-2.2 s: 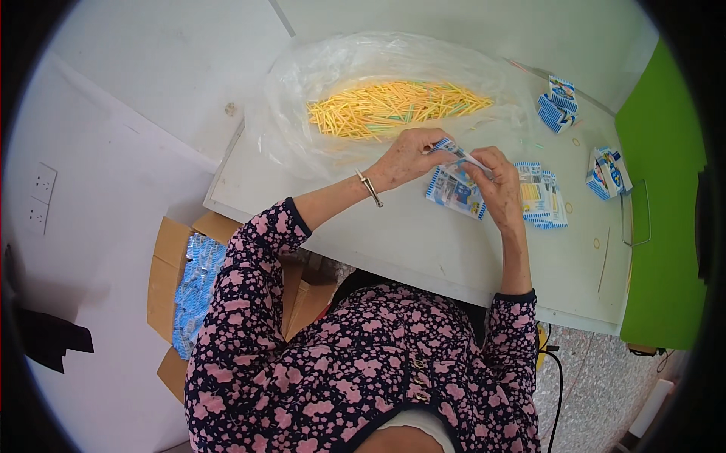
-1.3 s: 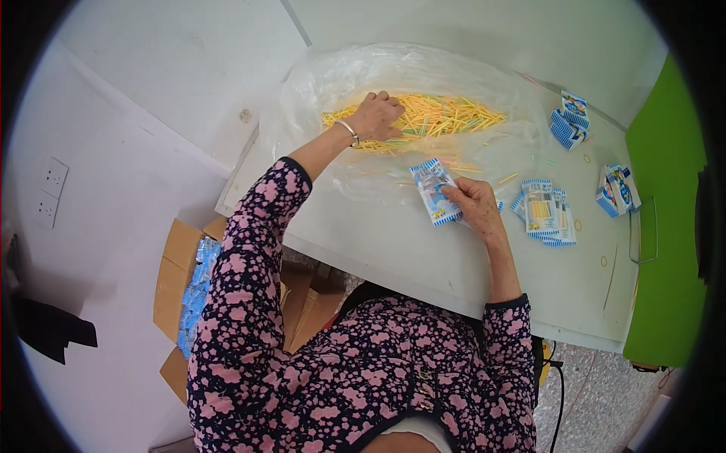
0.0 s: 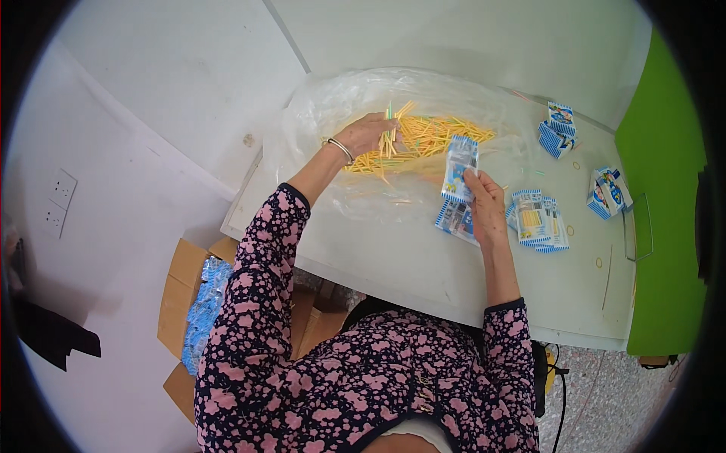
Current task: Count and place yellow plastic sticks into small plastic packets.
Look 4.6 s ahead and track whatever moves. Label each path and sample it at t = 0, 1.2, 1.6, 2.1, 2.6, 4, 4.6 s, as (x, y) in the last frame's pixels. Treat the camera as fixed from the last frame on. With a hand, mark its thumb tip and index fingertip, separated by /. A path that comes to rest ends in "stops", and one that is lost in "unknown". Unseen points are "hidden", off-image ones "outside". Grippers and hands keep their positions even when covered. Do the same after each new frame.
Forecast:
blue and white plastic packet: (461, 168) (447, 123) (439, 126) (446, 185) (446, 194) (456, 184) (444, 194)
bunch of yellow and green sticks: (389, 133) (414, 128) (395, 121) (420, 122) (435, 144) hidden hidden
left hand: (398, 124)/(398, 129) (427, 130)/(434, 125) (393, 105)/(404, 109) (422, 103)/(435, 116) (445, 141)/(458, 154) (373, 159)/(377, 157) (385, 147)/(379, 145)
right hand: (466, 173)/(457, 176) (446, 129)/(440, 123) (447, 130)/(443, 126) (456, 187)/(449, 190) (455, 193)/(446, 192) (454, 194)/(450, 202) (443, 201)/(438, 204)

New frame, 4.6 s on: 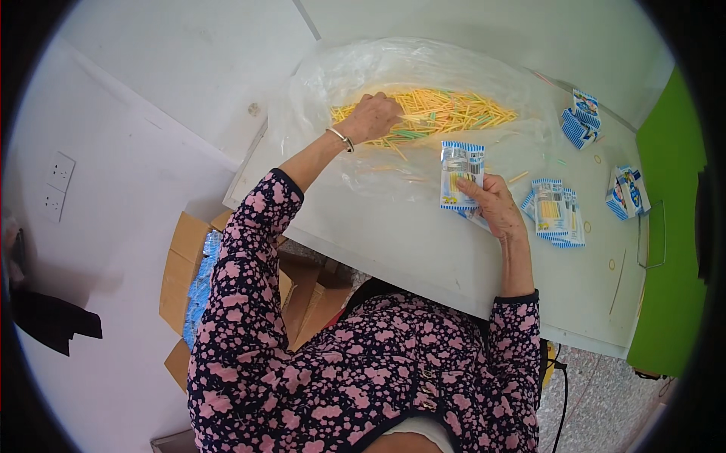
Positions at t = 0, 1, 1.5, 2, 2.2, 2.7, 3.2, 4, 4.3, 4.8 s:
blue and white plastic packet: (462, 174) (464, 178) (461, 180) (459, 180) (468, 175) (468, 168) (480, 160) (540, 200) (552, 209) (552, 209)
blue and white plastic packet: hidden hidden hidden hidden hidden hidden (481, 208) (481, 208) (480, 198) (487, 181)
small bunch of yellow sticks: (405, 117) (433, 128) (433, 144) (440, 142) (443, 137) hidden hidden hidden hidden hidden
left hand: (400, 120)/(394, 117) (423, 135)/(408, 146) (421, 147)/(404, 156) (437, 149)/(418, 155) (445, 114)/(433, 126) (468, 137)/(467, 128) (476, 147)/(477, 126) (472, 184)/(475, 167) (472, 176)/(469, 161) (483, 171)/(479, 168)
right hand: (460, 182)/(454, 185) (470, 172)/(465, 173) (472, 172)/(462, 173) (468, 173)/(458, 172) (477, 169)/(466, 167) (485, 159)/(472, 154) (489, 162)/(480, 156) (524, 204)/(536, 187) (492, 207)/(500, 193) (494, 185)/(498, 179)

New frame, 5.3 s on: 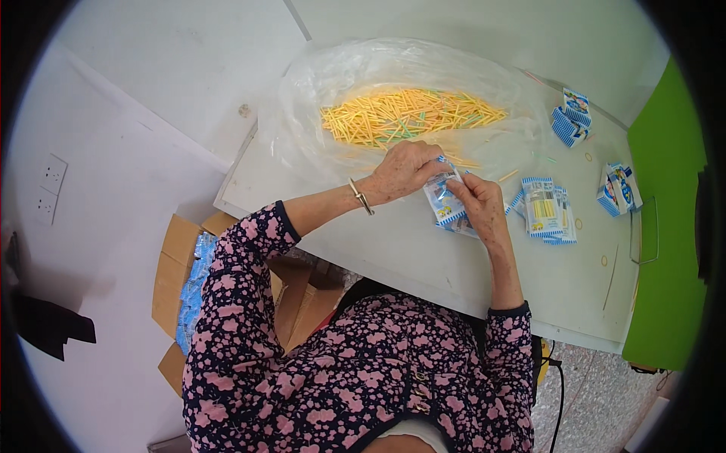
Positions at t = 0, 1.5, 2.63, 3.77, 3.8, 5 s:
blue and white plastic packet: (446, 191) (451, 177) (448, 100) (456, 166) (457, 166) (466, 168)
bunch of yellow sticks: hidden (407, 77) (409, 99) (440, 112) (441, 113) hidden
left hand: (440, 166)/(439, 161) (415, 81)/(412, 86) (418, 95)/(429, 96) (452, 109)/(468, 122) (453, 113)/(468, 125) (470, 163)/(476, 132)
right hand: (452, 185)/(453, 194) (456, 175)/(456, 188) (454, 103)/(446, 97) (463, 164)/(455, 168) (463, 164)/(455, 168) (464, 176)/(457, 175)

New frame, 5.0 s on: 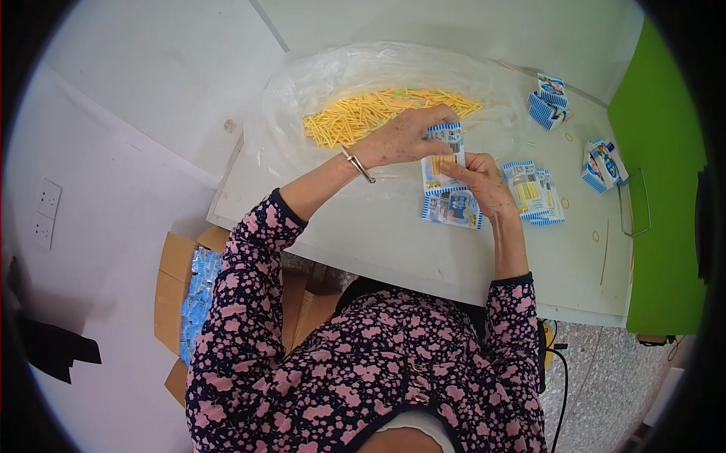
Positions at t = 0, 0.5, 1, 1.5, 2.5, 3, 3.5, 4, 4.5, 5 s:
blue and white plastic packet: (444, 157) (455, 161) (515, 186) stops
blue and white plastic packet: (453, 208) (453, 208) (453, 206) (452, 179) (443, 190) (430, 184) (427, 188) (428, 186) (432, 175) (442, 164)
bunch of yellow sticks: hidden hidden hidden hidden hidden hidden hidden hidden (376, 80) (397, 104)
left hand: (448, 153)/(452, 123) (463, 155)/(466, 126) (444, 194)/(444, 175) (440, 171)/(439, 162) (439, 169)/(437, 166) (418, 133)/(413, 136) (398, 110)/(402, 103) (401, 110)/(403, 105) (382, 73)/(387, 78) (403, 98)/(409, 101)
right hand: (444, 166)/(438, 166) (453, 169)/(448, 167) (512, 191)/(516, 183) (457, 189)/(462, 177) (450, 180)/(449, 182) (438, 183)/(443, 194) (436, 188)/(448, 200) (435, 186)/(446, 198) (440, 176)/(442, 191) (450, 165)/(446, 179)

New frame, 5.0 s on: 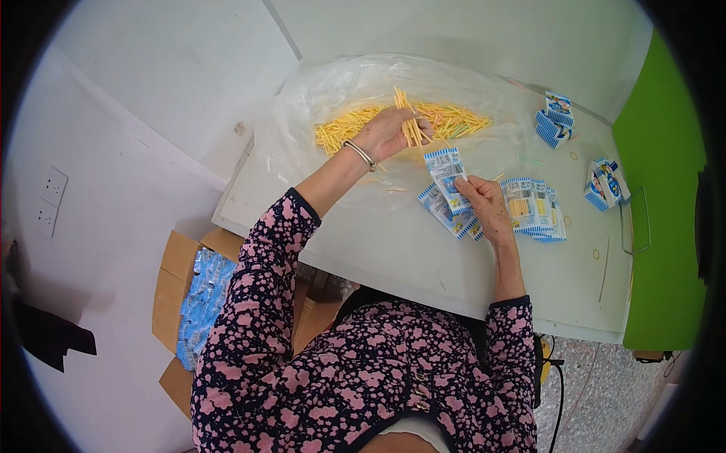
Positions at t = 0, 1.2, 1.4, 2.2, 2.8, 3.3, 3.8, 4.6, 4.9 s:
blue and white plastic packet: (450, 180) (440, 191) (445, 190) (452, 185) (451, 179) (460, 174) (464, 169) (520, 208) (520, 208)
blue and white plastic packet: (445, 211) (445, 211) (445, 211) (445, 211) (445, 211) (445, 211) (445, 211) (456, 190) (456, 192)
bunch of yellow sticks: (408, 118) (426, 132) (433, 131) (438, 129) (442, 135) hidden hidden hidden hidden
left hand: (414, 112)/(420, 116) (438, 128)/(442, 135) (443, 131)/(449, 141) (452, 133)/(462, 145) (442, 135)/(453, 133) (462, 162)/(471, 143) (461, 165)/(463, 141) (438, 183)/(441, 167) (443, 182)/(443, 177)
right hand: (457, 181)/(453, 194) (451, 190)/(445, 204) (453, 190)/(447, 202) (460, 190)/(449, 197) (460, 183)/(452, 191) (467, 176)/(456, 173) (464, 180)/(457, 173) (475, 197)/(485, 178) (459, 197)/(462, 193)

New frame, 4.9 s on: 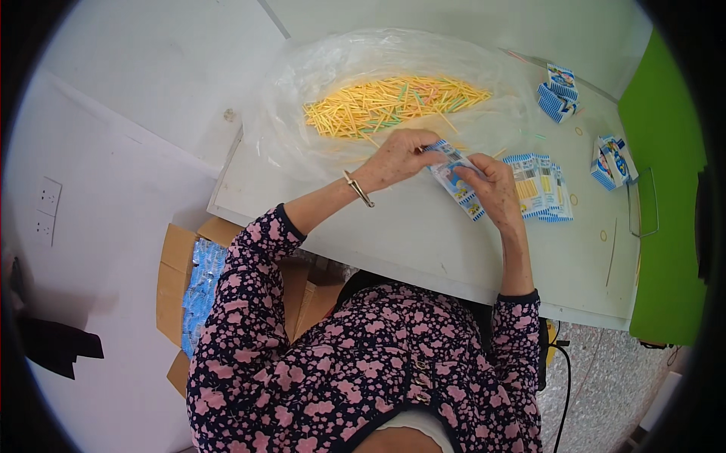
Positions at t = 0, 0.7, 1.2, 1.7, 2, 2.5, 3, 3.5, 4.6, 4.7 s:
blue and white plastic packet: (455, 170) (442, 180) (440, 183) (443, 181) (445, 177) (472, 120) (471, 109) (465, 105) (449, 158) (449, 159)
bunch of yellow sticks: hidden hidden hidden hidden (377, 66) (387, 80) (434, 104) (427, 102) stops
left hand: (442, 159)/(441, 153) (411, 118)/(411, 109) (361, 103)/(381, 91) (372, 94)/(375, 88) (379, 79)/(378, 82) (395, 72)/(399, 78) (447, 100)/(448, 101) (439, 91)/(446, 102) (441, 87)/(462, 108) (442, 93)/(461, 113)
right hand: (459, 175)/(462, 170) (454, 178)/(456, 186) (451, 181)/(457, 193) (451, 181)/(453, 188) (453, 178)/(459, 191) (466, 128)/(456, 127) (470, 114)/(457, 106) (466, 108)/(457, 103) (457, 160)/(448, 162) (455, 161)/(447, 162)

